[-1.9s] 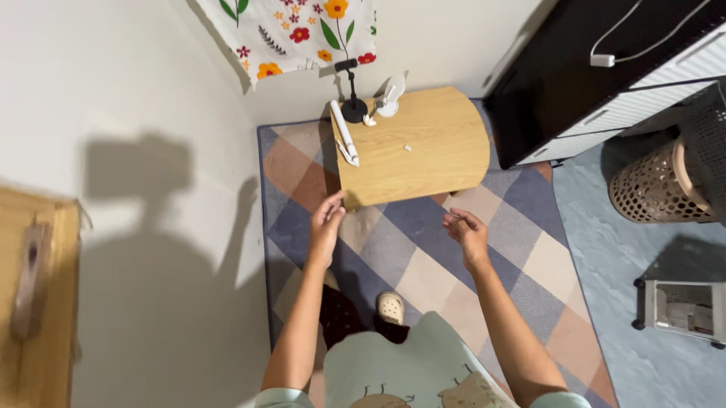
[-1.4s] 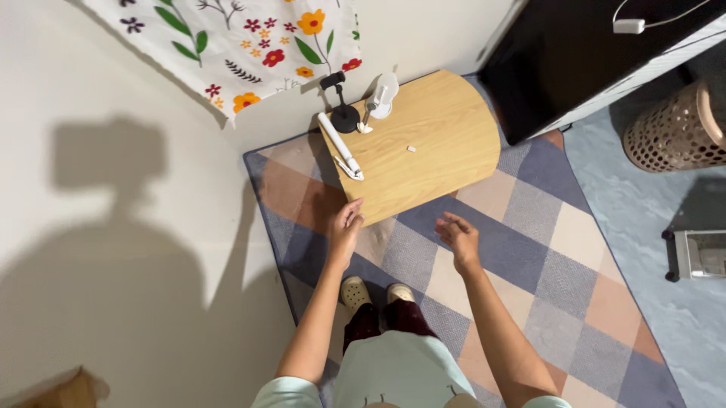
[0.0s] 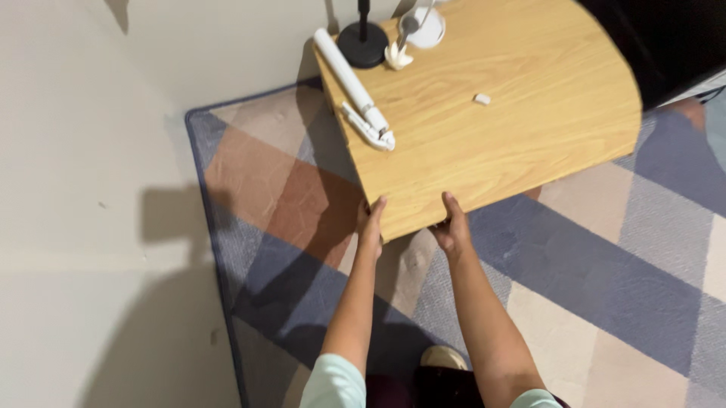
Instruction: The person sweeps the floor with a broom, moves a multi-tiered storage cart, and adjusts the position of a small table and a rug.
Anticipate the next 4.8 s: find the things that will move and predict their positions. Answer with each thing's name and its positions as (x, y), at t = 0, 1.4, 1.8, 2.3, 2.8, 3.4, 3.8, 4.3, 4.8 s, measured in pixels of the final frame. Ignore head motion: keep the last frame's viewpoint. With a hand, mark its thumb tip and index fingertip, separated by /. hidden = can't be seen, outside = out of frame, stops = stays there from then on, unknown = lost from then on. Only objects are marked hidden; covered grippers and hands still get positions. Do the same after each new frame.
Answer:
small wooden table: (476, 108) (472, 105) (456, 114) (416, 118) (406, 108) (430, 124) (370, 127) (418, 123) (423, 125)
left hand: (384, 200)/(375, 194) (353, 176)/(358, 181) (342, 179)/(343, 184) (296, 193)/(304, 198) (313, 224)/(280, 244) (323, 218)/(329, 212) (329, 212)/(333, 209) (366, 205)/(370, 204) (364, 211)/(365, 206)
right hand: (449, 196)/(444, 193) (461, 186)/(456, 188) (451, 188)/(447, 189) (405, 191)/(402, 194) (389, 186)/(395, 193) (401, 195)/(395, 198) (483, 177)/(502, 194) (519, 177)/(528, 170) (519, 169)/(529, 162)

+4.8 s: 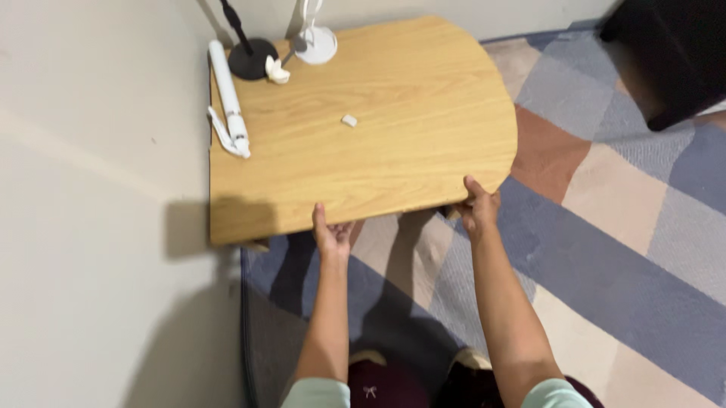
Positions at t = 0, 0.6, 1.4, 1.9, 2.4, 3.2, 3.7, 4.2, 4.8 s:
small wooden table: (357, 127) (367, 123) (387, 124) (384, 407) stops
left hand: (317, 207)/(323, 202) (317, 203)/(310, 210) (321, 197)/(301, 208) (401, 232)/(397, 214) unknown
right hand: (468, 178)/(482, 172) (460, 183)/(485, 189) (457, 194)/(457, 202) (498, 253)/(499, 242) outside unknown

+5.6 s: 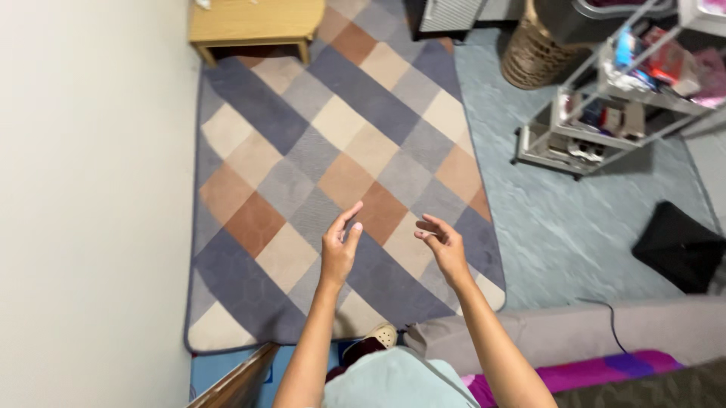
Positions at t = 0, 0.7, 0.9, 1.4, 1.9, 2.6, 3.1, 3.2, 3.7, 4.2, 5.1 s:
checkered rug: (340, 176) (340, 176) (340, 176) (340, 176) (340, 176) (295, 275) (303, 269) (302, 267) (303, 261) (309, 269) (319, 264)
left hand: (360, 224)/(360, 205) (285, 333)/(289, 313) (286, 348)/(288, 328) (307, 331)/(306, 319) (315, 325)/(313, 312) (313, 327)/(314, 324) (313, 338)/(317, 335) (316, 341)/(320, 336) (317, 339)/(320, 335) (328, 346)/(325, 336) (357, 334)/(364, 320)
right hand: (426, 236)/(425, 217) (375, 338)/(375, 321) (367, 349)/(368, 333) (341, 329)/(343, 319) (346, 350)/(342, 325) (346, 319)/(346, 320) (376, 320)/(375, 318) (378, 318)/(379, 317) (376, 323)/(377, 321) (376, 332)/(376, 320) (383, 327)/(387, 319)

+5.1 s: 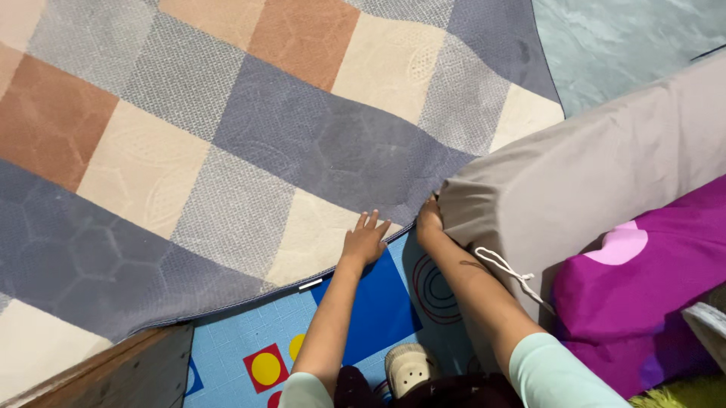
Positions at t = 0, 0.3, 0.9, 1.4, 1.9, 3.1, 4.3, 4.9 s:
checkered rug: (261, 125) (263, 118) (260, 119) (158, 180) outside stops
left hand: (384, 246)/(389, 220) (378, 255)/(382, 226) (382, 242)/(385, 237) (282, 287)/(274, 270) (145, 333)/(125, 329) (166, 348)/(157, 348) (213, 325)/(121, 219) unknown
right hand: (422, 224)/(425, 210) (423, 227)/(425, 213) (414, 231)/(413, 217) (326, 275)/(316, 248) (210, 338)/(170, 324) (216, 321)/(189, 313) (480, 293)/(444, 236) outside

